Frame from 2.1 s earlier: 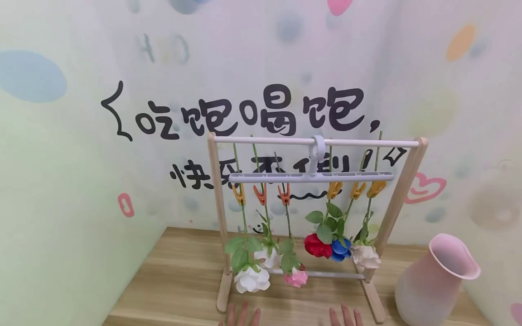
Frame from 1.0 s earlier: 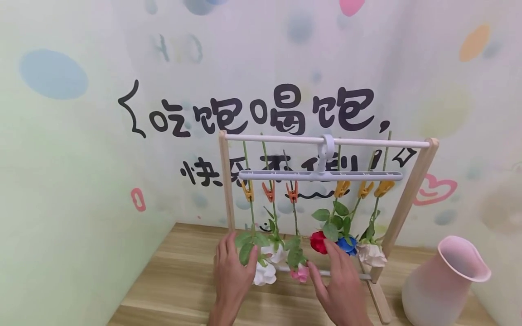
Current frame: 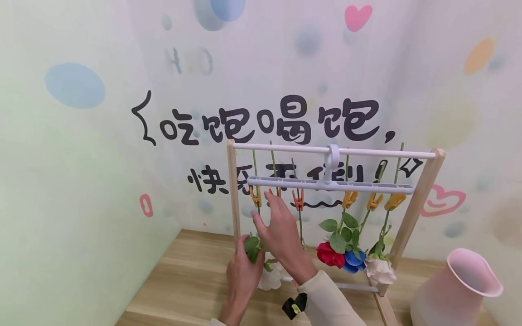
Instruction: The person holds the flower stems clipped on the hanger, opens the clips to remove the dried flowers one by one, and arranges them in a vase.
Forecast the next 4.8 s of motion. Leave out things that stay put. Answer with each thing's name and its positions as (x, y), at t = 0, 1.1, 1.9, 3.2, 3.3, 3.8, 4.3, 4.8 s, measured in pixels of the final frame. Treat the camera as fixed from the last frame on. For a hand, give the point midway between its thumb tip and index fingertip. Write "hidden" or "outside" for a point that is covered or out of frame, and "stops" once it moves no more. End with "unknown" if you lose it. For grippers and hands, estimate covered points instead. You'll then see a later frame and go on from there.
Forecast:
large white rose with leafy stem: (258, 246) (257, 250) (258, 259) (257, 292) (257, 294) (260, 301) (265, 308) (274, 312)
left hand: (256, 242) (259, 246) (258, 250) (257, 295) (258, 297) (260, 305) (262, 312) (267, 314)
right hand: (258, 202) (253, 200) (249, 199) (256, 211) (261, 216) (283, 256) (287, 300) (291, 313)

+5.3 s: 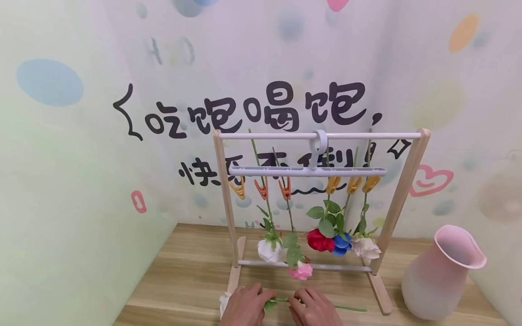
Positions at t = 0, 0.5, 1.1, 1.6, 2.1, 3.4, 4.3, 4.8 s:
large white rose with leafy stem: (272, 302) (276, 302) (278, 298) (285, 295) (291, 281) (342, 192) (434, 173) (446, 191)
white rose with leafy stem: (272, 233) (272, 233) (272, 233) (272, 233) (272, 233) (268, 223) (267, 219) (267, 218)
left hand: (267, 302) (271, 300) (274, 294) (256, 258) (249, 233) (272, 216) stops
right hand: (288, 304) (291, 304) (298, 302) (312, 291) (328, 275) (384, 206) (453, 206) (456, 225)

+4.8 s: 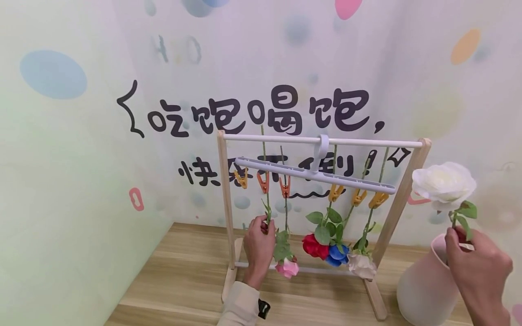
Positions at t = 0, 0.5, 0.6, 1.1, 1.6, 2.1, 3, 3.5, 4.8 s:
large white rose with leafy stem: (450, 199) (450, 210) (448, 211) (446, 234) stops
white rose with leafy stem: (268, 220) (268, 221) (267, 221) (267, 222) (266, 224) (266, 226) (262, 232) (262, 233) (256, 253)
left hand: (270, 220) (270, 222) (270, 222) (270, 224) (268, 226) (268, 229) (268, 232) (267, 233) (254, 257)
right hand: (454, 233) (454, 244) (454, 244) (474, 246) (476, 230) (400, 213) (266, 198) (260, 191) (261, 191)

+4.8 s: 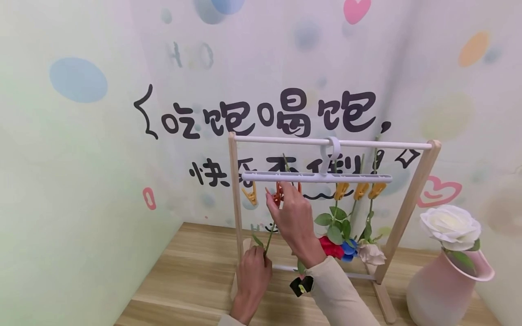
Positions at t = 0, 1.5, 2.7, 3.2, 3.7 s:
white rose with leafy stem: (266, 251) (246, 268) (277, 273) (284, 284) (294, 272)
left hand: (263, 255) (263, 270) (276, 273) (275, 249) (275, 218)
right hand: (271, 190) (317, 222) unknown

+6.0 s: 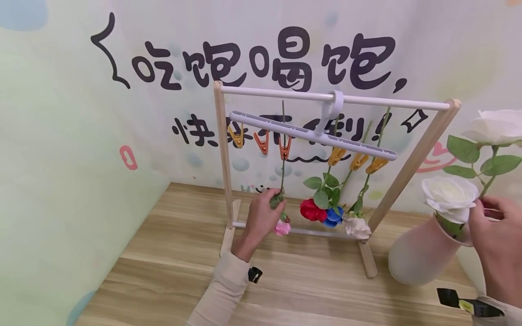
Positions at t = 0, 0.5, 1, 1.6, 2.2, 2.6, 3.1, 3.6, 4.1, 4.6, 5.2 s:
white rose with leafy stem: (493, 152) (469, 163) (451, 173) (460, 171) stops
pink rose with leafy stem: (279, 198) (279, 199) (281, 199) (284, 200) (281, 200) (281, 202) (281, 203) (279, 204) (271, 219) (265, 233) (261, 232)
right hand: (477, 199) (465, 218) (474, 212) (399, 173) (304, 160) (288, 153) (284, 150) (286, 150) (284, 150) (285, 151) (279, 194)

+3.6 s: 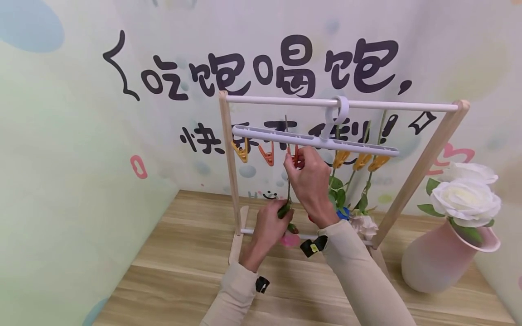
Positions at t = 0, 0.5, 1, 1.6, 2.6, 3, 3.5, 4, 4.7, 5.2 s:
pink rose with leafy stem: (286, 209) (278, 224) (273, 238) (269, 237) (271, 234) (279, 231) (295, 220) (326, 204) (435, 162) (507, 131)
left hand: (291, 209) (281, 227) (271, 243) (266, 240) (269, 233) (278, 231) (270, 210) (291, 201) (322, 196) (328, 195)
right hand: (291, 156) (290, 156) (290, 157) (286, 199) (284, 246) (291, 249) (308, 246) (336, 235) (428, 200) (486, 174)

